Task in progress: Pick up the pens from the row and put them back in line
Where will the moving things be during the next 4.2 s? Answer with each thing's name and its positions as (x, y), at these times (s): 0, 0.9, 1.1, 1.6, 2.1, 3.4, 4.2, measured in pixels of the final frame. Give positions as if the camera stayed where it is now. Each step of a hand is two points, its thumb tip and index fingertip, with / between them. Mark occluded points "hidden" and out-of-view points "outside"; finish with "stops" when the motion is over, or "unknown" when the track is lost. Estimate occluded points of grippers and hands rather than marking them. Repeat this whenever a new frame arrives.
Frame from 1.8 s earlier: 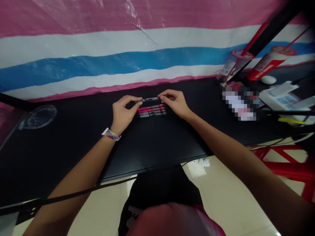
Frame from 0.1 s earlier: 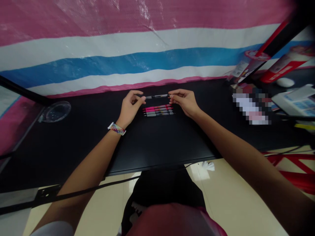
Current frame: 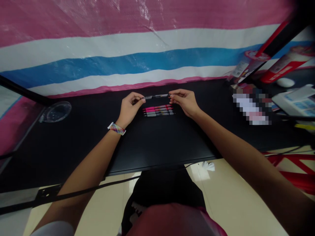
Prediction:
black and grey capped pen: (157, 96) (166, 91) (166, 92) (157, 97) stops
left hand: (146, 99)/(143, 98) (140, 96)/(139, 94) (140, 96)/(139, 95) (145, 98)/(144, 104) (146, 97)/(145, 92) (148, 99)/(147, 95) (148, 99)/(148, 95)
right hand: (170, 96)/(170, 93) (177, 91)/(177, 89) (177, 91)/(178, 89) (169, 97)/(170, 94) (169, 98)/(169, 94) (174, 93)/(165, 92) (174, 93)/(167, 91)

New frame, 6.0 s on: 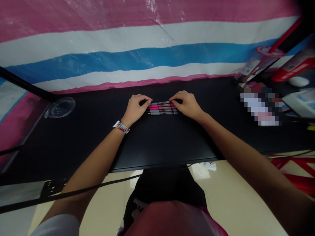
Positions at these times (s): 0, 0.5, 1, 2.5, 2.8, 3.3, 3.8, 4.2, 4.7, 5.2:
black and grey capped pen: (162, 113) (162, 113) (162, 113) (160, 97) (160, 97) (161, 98) (161, 100) (160, 98) (161, 95) (160, 94)
left hand: (149, 101)/(152, 102) (148, 94)/(152, 93) (147, 93)/(151, 95) (154, 97)/(154, 96) (154, 96)/(154, 98) (157, 100)/(155, 98) (155, 103)/(155, 104) (150, 95)/(150, 106) (150, 94)/(148, 100) (148, 94)/(147, 98)
right hand: (174, 101)/(168, 102) (172, 97)/(166, 90) (170, 100)/(164, 95) (171, 95)/(168, 94) (170, 97)/(169, 94) (170, 96)/(170, 94) (170, 99)/(170, 95) (171, 97)/(170, 93) (173, 95)/(172, 92) (174, 93)/(173, 91)

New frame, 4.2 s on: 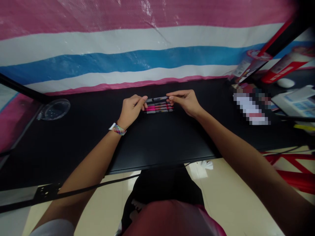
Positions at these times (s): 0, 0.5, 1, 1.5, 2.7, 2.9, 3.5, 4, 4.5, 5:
black and grey capped pen: (157, 99) (158, 97) (157, 96) (164, 92) (158, 95) stops
left hand: (147, 96)/(147, 108) (147, 96)/(145, 101) (145, 95)/(144, 99) (142, 95)/(141, 94) (148, 97)/(147, 92) (150, 99)/(145, 88) (149, 99)/(149, 99) (148, 98)/(147, 96) stops
right hand: (168, 98)/(167, 94) (170, 96)/(169, 93) (170, 95)/(170, 93) (172, 93)/(172, 90) (171, 94)/(170, 92) (170, 95)/(169, 93) (170, 96)/(169, 93) (176, 90)/(168, 90) (176, 89)/(170, 88) (175, 89)/(172, 88)

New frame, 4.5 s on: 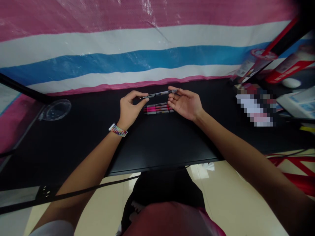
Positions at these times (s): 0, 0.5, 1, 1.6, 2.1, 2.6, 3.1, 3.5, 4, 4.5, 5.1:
black and grey capped pen: (158, 94) (158, 95) (160, 96) (158, 97) (158, 103) (159, 103) (160, 99) stops
left hand: (149, 99)/(148, 96) (150, 99)/(147, 97) (151, 101)/(149, 98) (150, 100)/(149, 101) (155, 107)/(159, 104) (156, 106)/(158, 103) (155, 105)/(157, 101) stops
right hand: (177, 89)/(171, 88) (176, 89)/(173, 88) (176, 87)/(174, 89) (170, 92)/(169, 93) (163, 101)/(163, 103) (165, 102)/(162, 101) (173, 92)/(164, 93) (172, 87)/(163, 93) (167, 91)/(163, 94) (175, 85)/(164, 92) (168, 90)/(165, 96)

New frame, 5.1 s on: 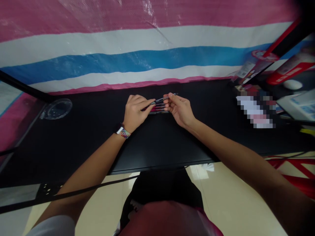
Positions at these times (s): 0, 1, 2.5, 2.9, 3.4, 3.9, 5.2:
black and grey capped pen: (159, 113) (159, 113) (159, 105) (157, 101) (155, 98) (157, 98) (158, 97)
left hand: (155, 104)/(156, 101) (148, 103)/(151, 102) (156, 106)/(156, 105) (151, 102)/(152, 102) (151, 99)/(149, 99) (150, 99)/(148, 96) (147, 99)/(147, 99)
right hand: (168, 91)/(165, 97) (171, 101)/(166, 101) (164, 105)/(164, 106) (167, 101)/(165, 98) (167, 99)/(166, 95) (169, 97)/(168, 94) (172, 96)/(171, 93)

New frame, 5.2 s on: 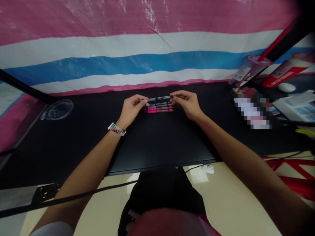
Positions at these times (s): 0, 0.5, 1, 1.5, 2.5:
right hand: (172, 97)/(171, 95) (171, 98)/(170, 95) (171, 98)/(169, 95) (173, 99)/(172, 97) (179, 90)/(170, 91)

